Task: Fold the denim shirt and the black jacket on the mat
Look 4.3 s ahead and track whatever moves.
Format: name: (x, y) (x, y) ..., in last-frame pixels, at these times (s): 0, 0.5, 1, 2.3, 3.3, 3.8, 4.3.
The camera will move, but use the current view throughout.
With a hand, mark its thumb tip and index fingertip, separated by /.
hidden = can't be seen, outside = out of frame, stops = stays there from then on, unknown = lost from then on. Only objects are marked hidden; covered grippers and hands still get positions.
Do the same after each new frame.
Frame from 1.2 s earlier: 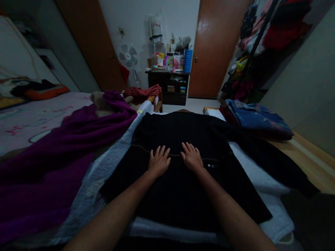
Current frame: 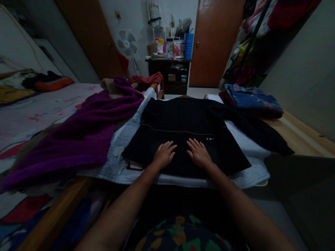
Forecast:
left hand: (174, 154)/(178, 147) (181, 163)/(183, 154) (183, 156)/(183, 147) (202, 135)/(199, 128) (216, 139)/(213, 130) (215, 139)/(215, 133) (214, 139)/(216, 131)
right hand: (187, 152)/(186, 143) (188, 146)/(189, 138) (188, 148)/(188, 140) (222, 124)/(221, 124) (222, 117)/(223, 117) (221, 126)/(221, 125) (223, 124)/(225, 123)

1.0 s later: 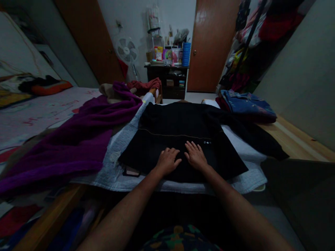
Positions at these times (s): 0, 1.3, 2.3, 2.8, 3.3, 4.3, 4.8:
left hand: (181, 160)/(181, 152) (199, 139)/(197, 132) (214, 143)/(210, 134) (213, 144)/(213, 137) (211, 143)/(213, 135) (217, 148)/(215, 139) (210, 170)/(211, 158)
right hand: (186, 152)/(186, 144) (219, 128)/(219, 128) (219, 121)/(220, 121) (218, 130)/(218, 129) (220, 129)/(222, 127) (224, 143)/(225, 143) (227, 150)/(230, 144)

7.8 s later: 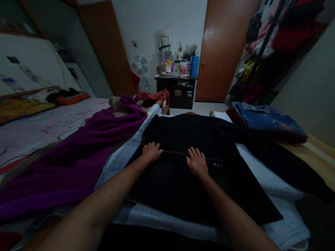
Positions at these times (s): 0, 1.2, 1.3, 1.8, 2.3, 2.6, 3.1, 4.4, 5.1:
left hand: (163, 151)/(159, 147) (165, 137)/(159, 125) (164, 135)/(160, 123) (160, 131)/(165, 129) (163, 132)/(165, 131) (178, 131)/(176, 126) (178, 124)/(174, 121) (176, 143)/(172, 138) (174, 153)/(171, 147)
right hand: (187, 157)/(188, 149) (186, 157)/(188, 150) (186, 155)/(188, 151) (188, 143)/(189, 139) (187, 143)/(189, 138) (188, 143)/(189, 138) (188, 143)/(189, 138) (186, 144)/(189, 138) (197, 156)/(199, 149)

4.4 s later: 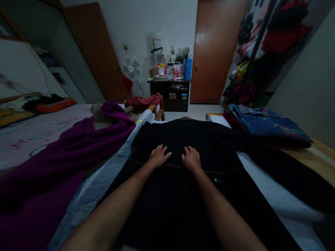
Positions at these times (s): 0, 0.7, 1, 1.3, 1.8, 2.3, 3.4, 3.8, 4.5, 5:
black jacket: (181, 169) (183, 173) (184, 173) (184, 176) (185, 178) (185, 176) (181, 176) (180, 174) stops
left hand: (171, 154)/(166, 148) (169, 168)/(165, 159) (177, 181)/(175, 167) (169, 182)/(169, 168) (175, 201)/(177, 184) (169, 184)/(167, 168) (194, 198)/(191, 181) (203, 188)/(198, 171) (205, 190)/(203, 175) (208, 193)/(205, 176)
right hand: (183, 155)/(185, 148) (195, 171)/(198, 161) (190, 182)/(192, 169) (199, 186)/(199, 172) (189, 204)/(188, 187) (190, 203)/(190, 185) (222, 209)/(220, 192) (250, 197)/(250, 183) (242, 182)/(238, 179) (268, 173)/(262, 168)

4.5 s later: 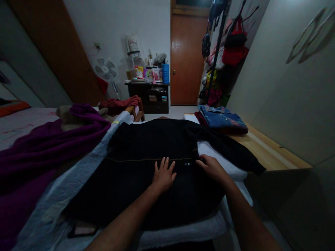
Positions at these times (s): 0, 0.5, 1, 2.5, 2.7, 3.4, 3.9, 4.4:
black jacket: (155, 163) (155, 163) (155, 163) (150, 166) (148, 165) (150, 168) (147, 166) (146, 167)
left hand: (176, 173)/(175, 162) (177, 174)/(176, 163) (177, 174)/(176, 163) (174, 164)/(168, 155) (163, 157)/(160, 151) (118, 145)/(127, 143) (147, 166)/(144, 154) (138, 151)/(142, 146)
right hand: (199, 159)/(198, 159) (219, 152)/(216, 150) (208, 138)/(205, 131) (189, 210)/(189, 179) (190, 208)/(187, 181) (179, 199)/(170, 188) (177, 166)/(172, 161) (170, 167)/(174, 155)

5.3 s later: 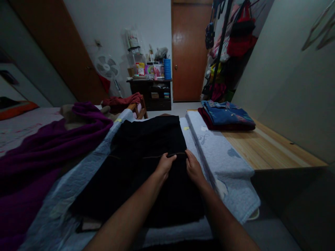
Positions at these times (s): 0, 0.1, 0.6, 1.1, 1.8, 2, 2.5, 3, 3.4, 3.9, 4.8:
left hand: (175, 156)/(171, 152) (172, 156)/(169, 148) (165, 164)/(163, 150) (168, 177)/(167, 161) (179, 172)/(182, 161) (180, 173)/(182, 161) (175, 171)/(179, 165) (172, 171)/(177, 168) (170, 171)/(174, 169) (170, 195)/(174, 178) (165, 199)/(174, 196)
right hand: (187, 159)/(184, 151) (185, 161)/(181, 151) (179, 166)/(175, 158) (183, 158)/(186, 154) (185, 166)/(188, 165) (187, 165)/(189, 168) (189, 167)/(187, 167) (185, 159)/(188, 161) (187, 170)/(190, 169) (182, 199)/(178, 188) (190, 212)/(178, 203)

